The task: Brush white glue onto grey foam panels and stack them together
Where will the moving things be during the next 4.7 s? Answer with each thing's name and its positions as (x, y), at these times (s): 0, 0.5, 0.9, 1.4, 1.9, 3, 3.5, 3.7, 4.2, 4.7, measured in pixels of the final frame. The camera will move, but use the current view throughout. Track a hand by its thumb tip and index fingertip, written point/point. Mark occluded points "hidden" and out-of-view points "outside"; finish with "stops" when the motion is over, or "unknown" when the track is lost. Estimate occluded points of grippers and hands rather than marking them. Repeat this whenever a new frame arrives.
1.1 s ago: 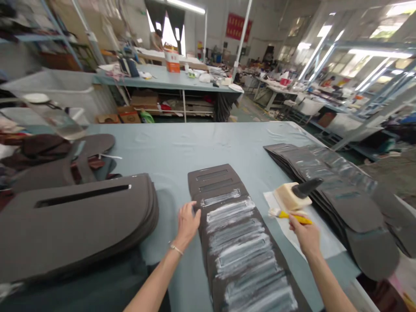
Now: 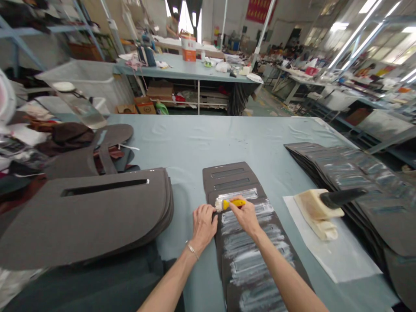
yellow-handled glue brush: (229, 204) (258, 195) (275, 196) (255, 196) (267, 187) hidden (362, 245) (372, 255) (251, 191) (254, 176)
left hand: (215, 216)/(217, 212) (217, 220)/(220, 218) (218, 221)/(220, 217) (215, 215)/(218, 209) (215, 206)/(216, 203) (204, 200)/(202, 206) (208, 206)/(206, 206) (209, 203)/(206, 200) (213, 197)/(213, 191) (212, 197)/(212, 192)
right hand: (232, 204)/(230, 203) (258, 197)/(255, 196) (277, 196)/(275, 195) (252, 196)/(250, 198) (268, 186)/(266, 186) unknown

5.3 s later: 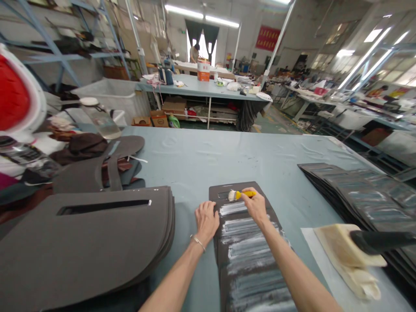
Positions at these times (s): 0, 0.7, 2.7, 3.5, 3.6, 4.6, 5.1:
yellow-handled glue brush: (241, 195) (225, 194) hidden (262, 188) (257, 186) (258, 178) (249, 180)
left hand: (215, 213)/(217, 207) (214, 207)/(217, 202) (213, 208)/(213, 205) (213, 206)/(215, 201) (212, 203)/(214, 198) (212, 199)/(215, 194) (212, 200)/(215, 194)
right hand: (243, 195)/(242, 193) (230, 192)/(228, 191) unknown

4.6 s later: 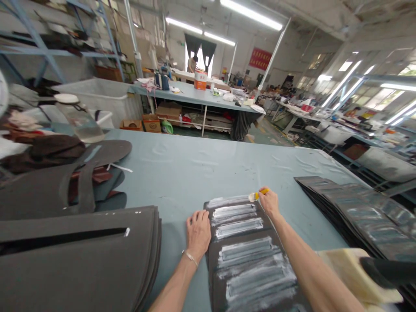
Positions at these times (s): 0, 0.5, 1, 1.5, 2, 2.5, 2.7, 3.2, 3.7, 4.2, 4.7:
yellow-handled glue brush: (259, 194) (250, 196) (243, 196) (245, 208) (264, 206) (239, 213) (231, 219) (271, 216) (231, 236) (261, 233) (282, 238)
left hand: (208, 220)/(212, 213) (209, 221)/(212, 214) (208, 221)/(211, 213) (207, 232)/(214, 228) (208, 232)/(214, 228) (209, 234)/(212, 230) (210, 243)/(217, 236) (211, 242)/(217, 236) (214, 259)/(218, 250) (212, 259)/(217, 252) (214, 266)/(220, 256)
right hand: (261, 194)/(258, 192) (252, 196)/(250, 194) (244, 195)/(242, 194) (248, 208)/(246, 206) (266, 205)/(263, 204) (240, 212)/(238, 210) (236, 219)/(233, 216) (272, 215)/(270, 213) (236, 237)/(233, 235) (263, 234)/(259, 231) (284, 238)/(281, 237)

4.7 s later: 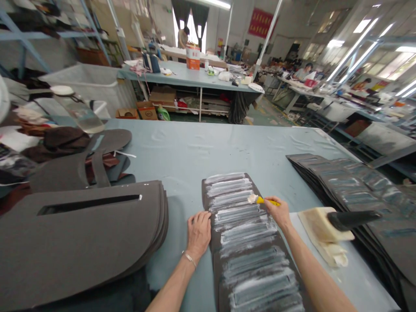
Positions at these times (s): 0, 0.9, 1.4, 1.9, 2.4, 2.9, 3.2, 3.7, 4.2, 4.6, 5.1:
yellow-handled glue brush: (263, 200) (269, 198) (260, 200) (248, 215) (271, 212) (255, 225) (278, 217) (280, 216) (217, 184) (221, 178) (237, 172)
left hand: (209, 221)/(213, 215) (211, 222)/(215, 215) (210, 222)/(214, 215) (214, 237)/(216, 232) (213, 237)/(216, 232) (215, 250)/(221, 243) (215, 250)/(221, 243) (214, 243)/(218, 240) (210, 204)/(212, 198) (209, 204)/(211, 198) (208, 197)/(209, 193)
right hand: (264, 199)/(264, 200) (268, 196)/(266, 198) (259, 198)/(258, 200) (250, 215)/(249, 215) (270, 211)/(269, 212) (256, 224)/(253, 224) (278, 217)/(276, 217) (280, 213)/(279, 214) (219, 180)/(218, 181) (218, 178)/(216, 179) (238, 172)/(236, 172)

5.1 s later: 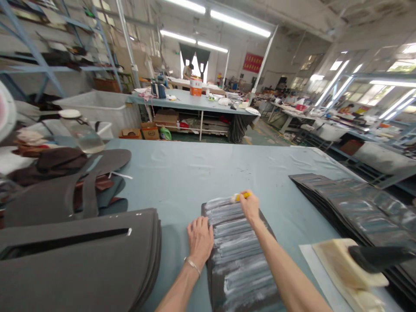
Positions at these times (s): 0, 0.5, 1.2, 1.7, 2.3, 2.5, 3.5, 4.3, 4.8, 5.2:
yellow-handled glue brush: (241, 197) (271, 205) (325, 284) outside outside outside outside outside outside outside
left hand: (209, 227)/(210, 222) (207, 226)/(209, 219) outside/(224, 295) outside outside outside outside outside outside outside
right hand: (242, 196)/(239, 197) (273, 204)/(271, 204) (319, 284)/(312, 278) outside/(343, 311) outside/(335, 311) outside outside outside outside outside

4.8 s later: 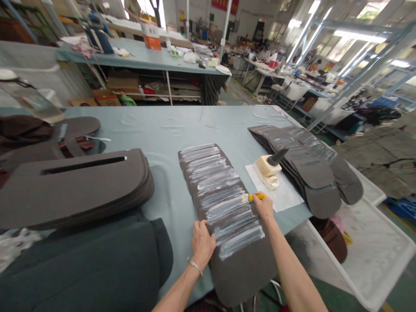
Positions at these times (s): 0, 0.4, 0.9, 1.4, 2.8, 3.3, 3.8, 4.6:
yellow-handled glue brush: (254, 198) (254, 198) (259, 199) (261, 204) (369, 184) (334, 126) (303, 121) (315, 103)
fanned batch of grey foam panels: (239, 236) (239, 236) (235, 239) (235, 240) (316, 209) (296, 157) (271, 149) (275, 142)
left hand: (211, 234)/(208, 222) (211, 234)/(208, 223) (210, 235)/(207, 224) (211, 234)/(208, 224) (318, 194)/(314, 185) (307, 138)/(301, 131) (275, 129)/(273, 131) (222, 149)/(219, 151)
right hand: (253, 194)/(252, 196) (252, 203)/(251, 199) (253, 202)/(255, 197) (255, 211)/(256, 208) (359, 191)/(357, 189) (329, 134)/(329, 131) (300, 122)/(300, 122) (308, 112)/(305, 113)

